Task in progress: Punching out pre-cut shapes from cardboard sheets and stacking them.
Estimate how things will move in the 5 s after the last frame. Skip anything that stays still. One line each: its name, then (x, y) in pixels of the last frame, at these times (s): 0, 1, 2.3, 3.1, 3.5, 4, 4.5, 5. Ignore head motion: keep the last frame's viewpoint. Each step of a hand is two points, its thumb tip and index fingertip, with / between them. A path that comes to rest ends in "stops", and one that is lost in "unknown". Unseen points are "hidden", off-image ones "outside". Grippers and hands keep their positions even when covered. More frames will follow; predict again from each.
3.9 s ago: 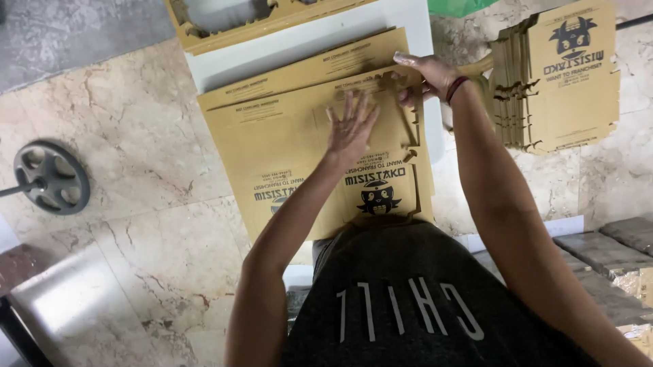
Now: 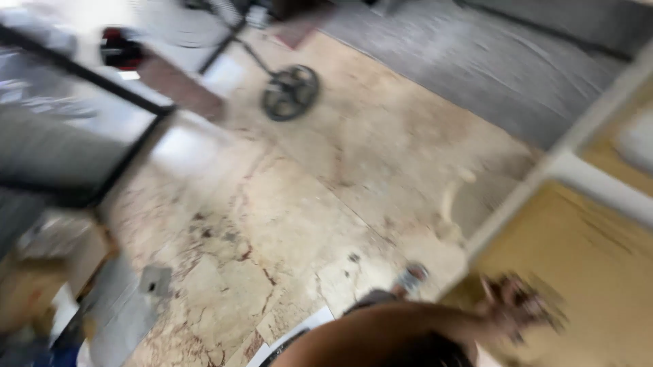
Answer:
bunch of printed die-cut cardboard sheets: (587, 280) (590, 322) (650, 332) (605, 318) (591, 301) (617, 301) (608, 304) (610, 294)
left hand: (530, 328)/(544, 299) (528, 316)/(581, 344) (542, 315)/(608, 312) (473, 278)/(465, 287) (513, 266)/(508, 288) (491, 242)/(484, 263) (511, 245)/(502, 263) (504, 223)/(504, 248)

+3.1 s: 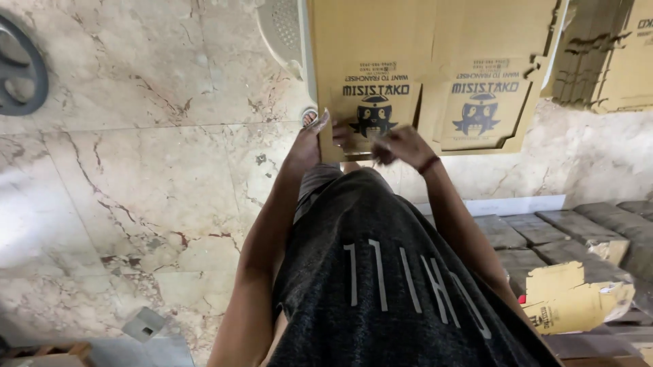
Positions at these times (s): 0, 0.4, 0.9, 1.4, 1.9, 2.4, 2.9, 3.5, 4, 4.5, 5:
bunch of printed die-cut cardboard sheets: (428, 56) (412, 51) (427, 34) (425, 40) (418, 35) (420, 32) (416, 43) (421, 47) (432, 53) stops
left hand: (328, 113)/(333, 122) (339, 80)/(353, 101) (314, 68)/(327, 88) (331, 53)/(340, 75) (304, 40)/(326, 64) (333, 42)/(348, 61) (336, 63)/(333, 85) (329, 129)/(334, 117) (330, 128)/(330, 125) (346, 86)/(321, 58) (398, 66)/(403, 1)
right hand: (366, 135)/(374, 153) (353, 100)/(362, 110) (314, 76)/(349, 91) (324, 72)/(349, 88) (308, 64)/(337, 84) (335, 37)/(319, 29) (335, 50)/(355, 70) (432, 110)/(434, 124) (439, 87)/(423, 102) (428, 73)/(411, 93) (422, 80)/(414, 96)

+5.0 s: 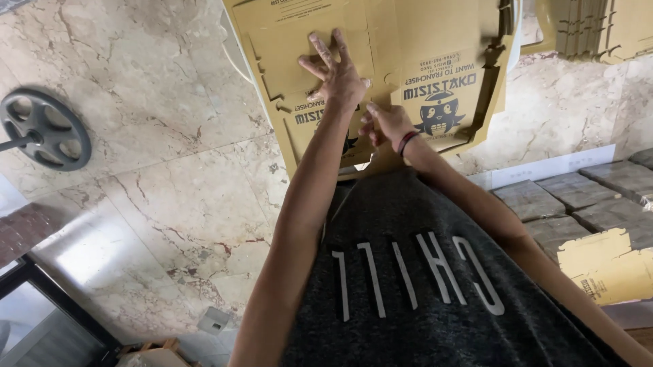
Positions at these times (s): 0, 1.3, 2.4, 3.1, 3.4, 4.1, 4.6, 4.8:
left hand: (348, 88)/(333, 29) (373, 79)/(360, 97) (386, 78)/(396, 83) (374, 68)/(384, 72) (385, 57)/(398, 75) (395, 101)/(384, 115) (331, 37)/(313, 6) (314, 23)/outside
right hand: (367, 105)/(362, 122) (367, 104)/(382, 111) (391, 62)/(401, 82) (385, 62)/(402, 86) (372, 51)/(383, 56) (489, 92)/(495, 101) (444, 143)/(434, 154) (395, 154)/(386, 156)

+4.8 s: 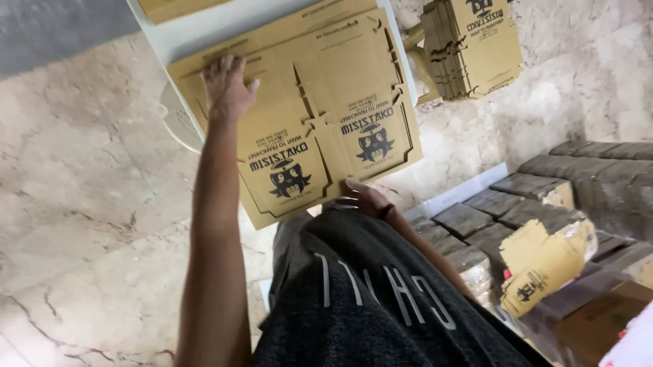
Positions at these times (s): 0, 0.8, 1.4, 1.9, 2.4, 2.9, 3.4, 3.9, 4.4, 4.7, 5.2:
bunch of printed die-cut cardboard sheets: (309, 117) (302, 145) (324, 151) (333, 137) (332, 134) (316, 124) (305, 116) (312, 115) (310, 116) (311, 122) (305, 124)
left hand: (261, 87)/(244, 60) (223, 160)/(212, 143) (307, 222)/(297, 218) (340, 213)/(339, 212) (277, 223)/(254, 219) (271, 219)/(252, 213) (210, 128)/(182, 111) (198, 76)/(199, 65) (217, 80)/(186, 45) (202, 146)/(181, 143) (247, 212)/(240, 211)
right hand: (349, 185)/(341, 191) (347, 191)/(352, 184) (444, 95)/(425, 100) (411, 170)/(415, 159) (416, 147)/(420, 146) (418, 125)/(427, 140) (404, 124)/(412, 128) (404, 124)/(411, 133) (405, 125)/(413, 135) (403, 130)/(410, 133) (405, 154)/(412, 151)

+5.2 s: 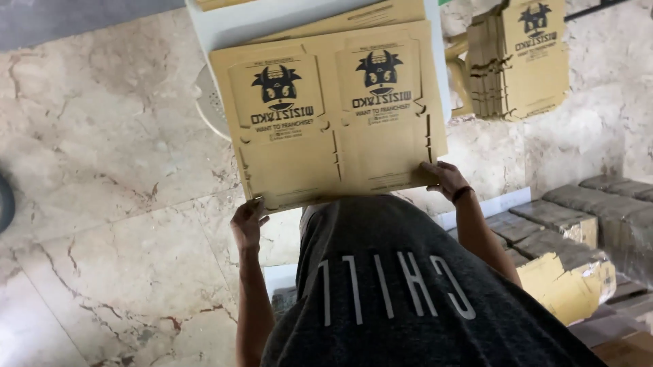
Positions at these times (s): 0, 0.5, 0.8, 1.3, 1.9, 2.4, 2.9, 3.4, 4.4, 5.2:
left hand: (262, 200)/(255, 199) (269, 210)/(266, 204) (265, 202)/(260, 202) (281, 206)/(273, 202) (416, 155)/(396, 118) (427, 146)/(406, 103) (419, 146)/(410, 104) (418, 152)/(415, 106) (415, 159)/(419, 114) (408, 158)/(420, 116)
right hand: (428, 163)/(435, 161) (431, 154)/(431, 158) (432, 156)/(432, 162) (437, 145)/(437, 147) (431, 161)/(432, 161) (434, 161)/(445, 173) (433, 159)/(441, 173) (435, 158)/(438, 160) (433, 163)/(435, 160) (427, 159)/(436, 174)

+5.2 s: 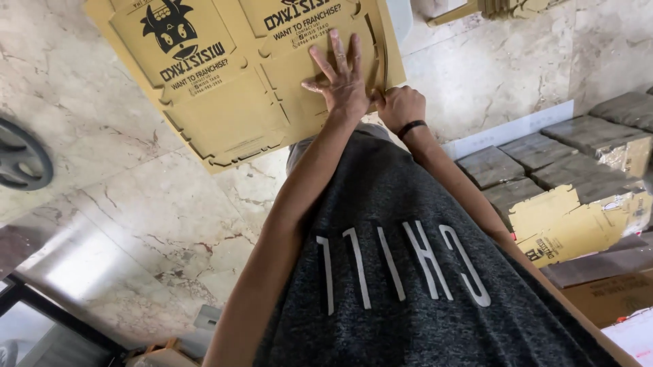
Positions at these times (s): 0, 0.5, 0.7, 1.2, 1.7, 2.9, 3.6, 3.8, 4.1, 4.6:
bunch of printed die-cut cardboard sheets: (257, 61) (260, 62) (260, 54) (253, 68) (246, 69) (247, 60) (252, 49) (258, 38) (262, 48) (261, 54)
left hand: (350, 92)/(354, 34) (338, 94)/(354, 47) (303, 91)/(340, 68) (297, 100)/(337, 99) (286, 99)/(326, 94) (289, 100)/(326, 76) (284, 94)/(317, 77) (315, 111)/(320, 82) (369, 119)/(371, 97) (363, 127)/(352, 126)
right hand: (374, 91)/(390, 108) (383, 89)/(383, 111) (377, 101)/(365, 112) (313, 117)/(312, 135) (304, 126)/(301, 135) (294, 114)/(290, 121) (309, 113)/(308, 123) (377, 92)/(363, 92) (404, 73)/(396, 71) (383, 97)/(366, 107)

